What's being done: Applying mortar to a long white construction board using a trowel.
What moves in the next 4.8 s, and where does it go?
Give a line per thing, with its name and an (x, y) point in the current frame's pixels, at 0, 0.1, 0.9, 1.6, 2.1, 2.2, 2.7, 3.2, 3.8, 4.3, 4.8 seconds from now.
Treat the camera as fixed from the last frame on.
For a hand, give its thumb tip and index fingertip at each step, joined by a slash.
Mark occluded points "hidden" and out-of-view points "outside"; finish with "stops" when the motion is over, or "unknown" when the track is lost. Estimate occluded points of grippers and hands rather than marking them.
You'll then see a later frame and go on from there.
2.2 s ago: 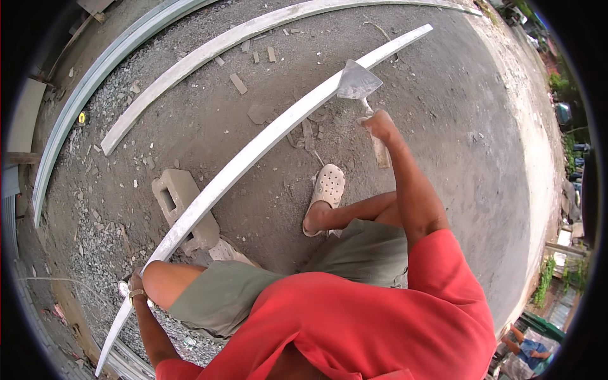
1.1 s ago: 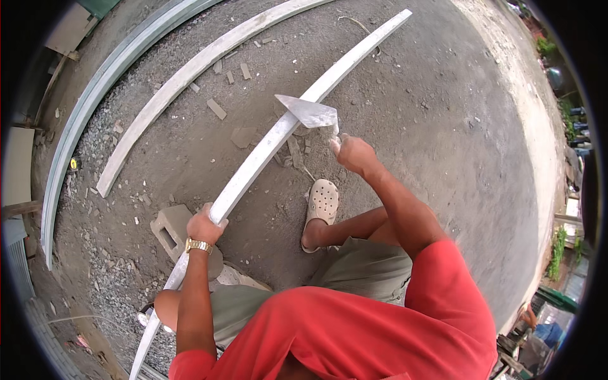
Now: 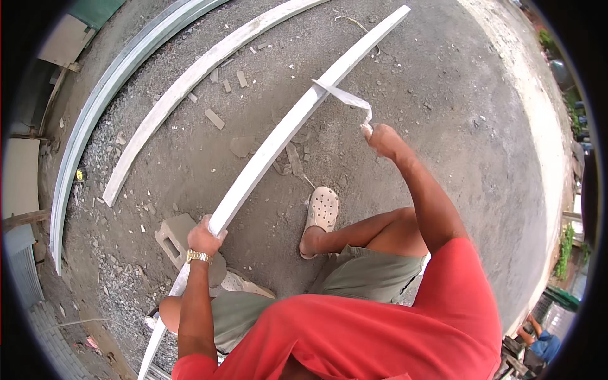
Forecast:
pointed metal trowel: (353, 101) (346, 118) (352, 97) (394, 62) (352, 88) (390, 64) (391, 59) (395, 83) (351, 86) (366, 105) (324, 171)
long white channel board: (242, 188) (242, 187) (242, 185) (250, 180) (246, 183) (249, 182) (250, 182) (247, 183) (238, 198) (242, 213) (241, 224)
left hand: (225, 232)/(212, 218) (226, 231)/(213, 217) (225, 232)/(212, 218) (228, 232)/(215, 218) (225, 233)/(212, 219) (227, 232)/(214, 218) (225, 234)/(213, 218) (226, 234)/(213, 221) (227, 231)/(214, 216) (237, 237)/(222, 213) (246, 236)/(225, 214)
right hand: (364, 131)/(374, 140) (367, 137)/(379, 144) (364, 121)/(373, 126) (387, 85)/(395, 100) (367, 113)/(378, 122) (385, 92)/(394, 107) (385, 79)/(393, 92) (388, 91)/(392, 106) (360, 113)/(374, 124) (365, 131)/(375, 142) (348, 190)/(363, 184)

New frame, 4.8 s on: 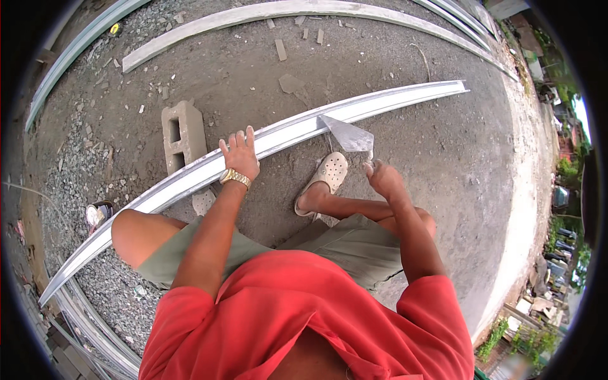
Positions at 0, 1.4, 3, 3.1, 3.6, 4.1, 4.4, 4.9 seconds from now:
pointed metal trowel: (355, 140) (367, 117) (325, 102) (312, 110) (219, 148) (185, 180) (340, 110) (225, 167)
long white channel board: (258, 144) (240, 155) (160, 177) (161, 178) (149, 192) (158, 185) (178, 171) (178, 170)
left hand: (255, 160)/(251, 127) (189, 198)/(182, 176) (156, 187)/(147, 176) (156, 187)/(147, 176) (142, 206)/(132, 198) (133, 225)/(109, 215) (162, 207)/(147, 183) (132, 222)/(110, 216)
right hand: (370, 164)/(379, 167) (349, 142)/(357, 153) (341, 132)/(349, 138) (330, 139)/(337, 149) (243, 171)/(260, 172) (213, 190)/(227, 176) (346, 143)/(358, 142) (252, 186)/(266, 175)

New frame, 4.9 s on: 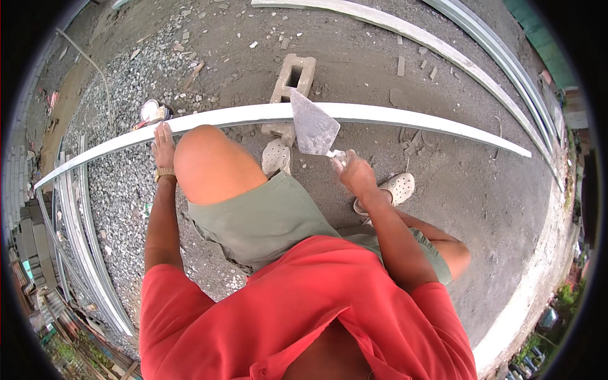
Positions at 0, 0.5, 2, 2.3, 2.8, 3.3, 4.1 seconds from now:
pointed metal trowel: (316, 133) (345, 122) (101, 140) outside (416, 140) (484, 170) (457, 142)
long white channel board: (266, 113) (212, 120) (238, 115) (368, 117) (358, 112) (360, 114) (335, 109)
left hand: (184, 140)/(165, 122) (223, 133)/(206, 113) (121, 164)/(115, 160) (247, 43)/(250, 25) (334, 127)/(340, 98) (336, 129)/(330, 112) (267, 131)/(275, 96)
right hand: (335, 162)/(349, 159) (356, 153)/(367, 153) (384, 95)/(377, 98) (300, 72)/(281, 79) (401, 177)/(407, 181) (466, 183)/(463, 192) (439, 170)/(440, 176)

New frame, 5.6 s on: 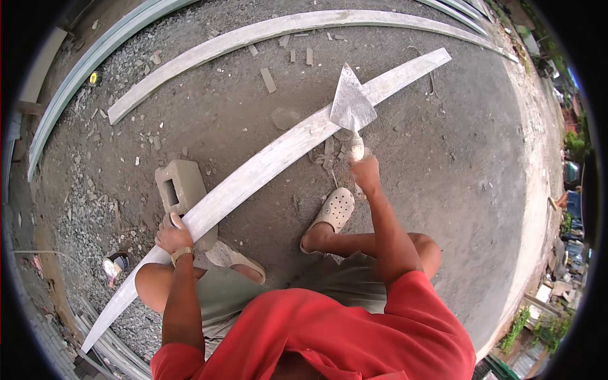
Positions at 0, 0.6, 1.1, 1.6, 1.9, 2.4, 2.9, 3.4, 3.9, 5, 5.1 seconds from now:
pointed metal trowel: (352, 109) (379, 98) (378, 104) (355, 98) (366, 103) (339, 109) (306, 122) (408, 89) (385, 104) (348, 121) (321, 130)
right hand: (351, 155)/(358, 156) (364, 133)/(367, 137) (361, 133)/(361, 138) (345, 140)/(353, 143) (346, 140)/(349, 145) (327, 156)/(336, 156) (304, 176)/(314, 172) (395, 118)/(398, 123) (367, 140)/(373, 143) (333, 168)/(343, 168) (317, 182)/(326, 181)

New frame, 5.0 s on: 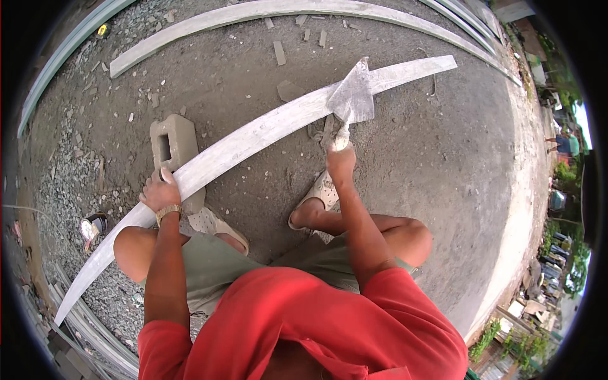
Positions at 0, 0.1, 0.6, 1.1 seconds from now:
pointed metal trowel: (351, 102) (325, 105) (306, 114) (412, 81)
right hand: (331, 144)/(340, 146) (314, 156)/(323, 156) (293, 166)/(302, 165) (395, 104)/(397, 111)

